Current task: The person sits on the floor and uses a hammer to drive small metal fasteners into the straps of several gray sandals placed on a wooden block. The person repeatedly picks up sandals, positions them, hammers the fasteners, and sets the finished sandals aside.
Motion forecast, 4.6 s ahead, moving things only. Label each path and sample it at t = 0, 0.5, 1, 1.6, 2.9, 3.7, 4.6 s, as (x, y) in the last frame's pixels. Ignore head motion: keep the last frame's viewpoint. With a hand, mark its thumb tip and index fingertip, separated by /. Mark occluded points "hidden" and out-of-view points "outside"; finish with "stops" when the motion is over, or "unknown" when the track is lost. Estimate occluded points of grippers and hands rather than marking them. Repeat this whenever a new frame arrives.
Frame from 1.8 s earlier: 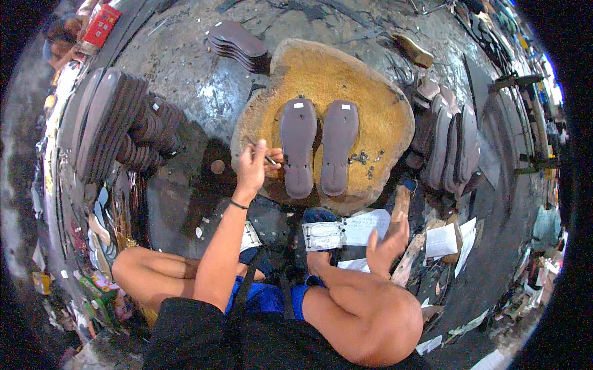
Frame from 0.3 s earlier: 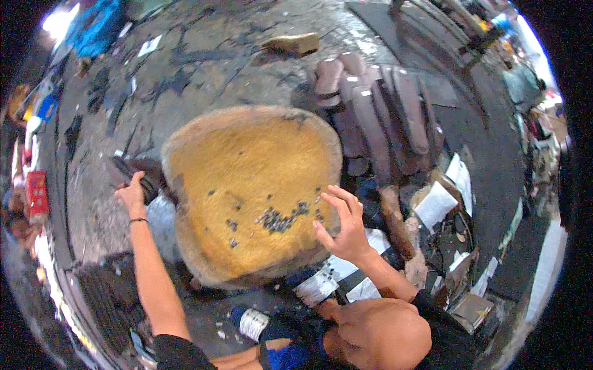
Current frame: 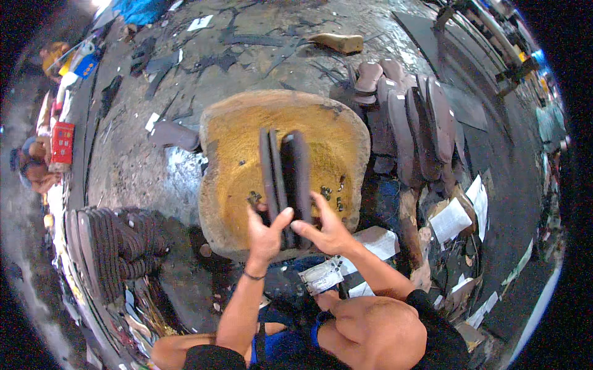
wooden club mallet: (409, 227) (409, 227) (409, 227) (409, 227) (323, 214) (268, 198) (335, 184)
small metal punch: hidden hidden hidden (214, 253) (232, 182) (245, 178) (257, 155)
gray sandal sole: (267, 180) (245, 204) (251, 206) (250, 216) stops
gray sandal sole: (296, 180) (323, 187) (315, 192) (324, 191) stops
left hand: (289, 207)/(268, 199) (268, 224)/(246, 225) (265, 219)/(245, 221) (225, 251)/(219, 244) (237, 180)/(235, 177) (252, 181)/(243, 182) (265, 154)/(263, 150)
right hand: (305, 221)/(308, 195) (321, 214)/(340, 187) (319, 217)/(332, 196) (352, 249)/(357, 246) (326, 262)/(333, 247) (273, 234)/(277, 228) (323, 231)/(331, 218)

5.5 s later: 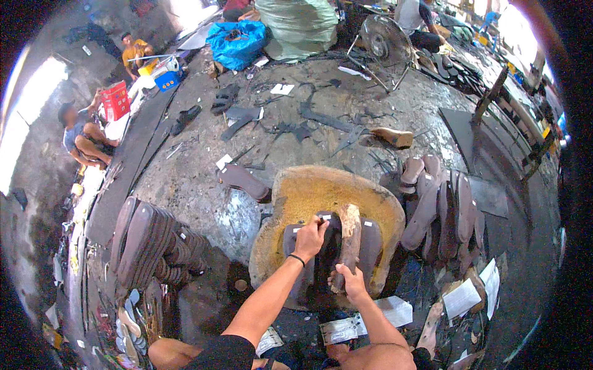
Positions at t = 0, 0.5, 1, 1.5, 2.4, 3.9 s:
wooden club mallet: (348, 245) (392, 254) (406, 254) (381, 261) (406, 296) (400, 290)
small metal punch: (322, 220) (341, 251) (358, 220) (357, 235) (356, 262) (336, 260)
left hand: (325, 221)/(318, 222) (341, 247)/(343, 246) (364, 225)/(362, 224) (364, 239)/(361, 237) (363, 263)/(362, 260) (342, 260)/(344, 258)
right hand: (338, 265)/(337, 267) (371, 278)/(374, 276) (381, 294)/(392, 284) (366, 295)/(370, 282) (378, 324)/(382, 321) (373, 318)/(376, 314)

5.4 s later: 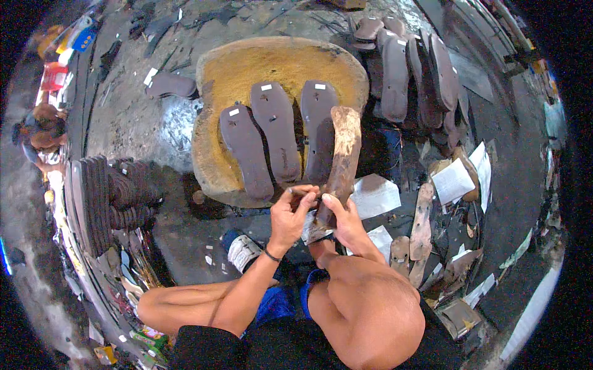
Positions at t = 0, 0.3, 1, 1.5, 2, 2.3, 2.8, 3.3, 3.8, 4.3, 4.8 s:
wooden club mallet: (342, 165) (356, 161) (326, 170) (325, 156) (346, 154) (497, 190) (313, 160) (327, 158) (451, 157) (310, 151) (307, 160)
small metal punch: (304, 193) (266, 133) (280, 162) (291, 184) (262, 136) (267, 136) (266, 147) (237, 175) (248, 160) (222, 158) (226, 170)
left hand: (310, 193)/(310, 187) (275, 132)/(272, 129) (294, 147)/(291, 142) (297, 182)/(302, 182) (270, 135)/(271, 134) (276, 139)/(273, 137) (254, 130)/(261, 133) (239, 169)/(242, 164) (260, 162)/(256, 158) (224, 150)/(233, 153) (228, 166)/(229, 160)
right hand: (327, 196)/(323, 191) (338, 198)/(341, 193) (326, 217)/(328, 202) (314, 189)/(313, 184) (333, 201)/(336, 197) (453, 234)/(460, 134) (320, 187)/(314, 192) (316, 206)/(319, 198) (384, 223)/(403, 144) (306, 202)/(308, 204) (302, 205)/(309, 198)

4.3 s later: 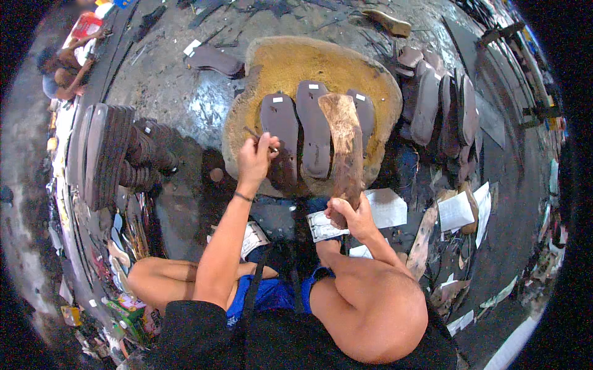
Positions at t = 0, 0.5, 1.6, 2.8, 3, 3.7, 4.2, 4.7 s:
wooden club mallet: (346, 155) (340, 164) (389, 173) (390, 196) stops
small metal punch: (261, 141) (261, 153) hidden (201, 84) (203, 85) (210, 93) (289, 150) (296, 179)
gray sandal sole: (362, 125) (362, 125) (362, 125) (299, 112) (369, 94) hidden hidden hidden
gray sandal sole: (215, 60) (215, 60) (215, 60) (215, 60) (214, 57) (231, 71) (332, 126) (327, 132)
gray sandal sole: hidden hidden hidden hidden hidden (219, 74) (291, 121) (288, 133)
left hand: (267, 134)/(272, 139) (264, 150)/(265, 146) (272, 143)/(275, 147) (219, 78)/(216, 82) (233, 57)/(210, 65) (229, 94)/(212, 87) (309, 162)/(291, 146) (310, 188)/(308, 177)
right hand: (334, 200)/(333, 203) (327, 203)/(333, 198) (364, 210)/(373, 207) (291, 190)/(295, 154) (348, 176)/(370, 136) (449, 146)/(468, 141) (335, 156)/(348, 139) (318, 193)/(314, 197)

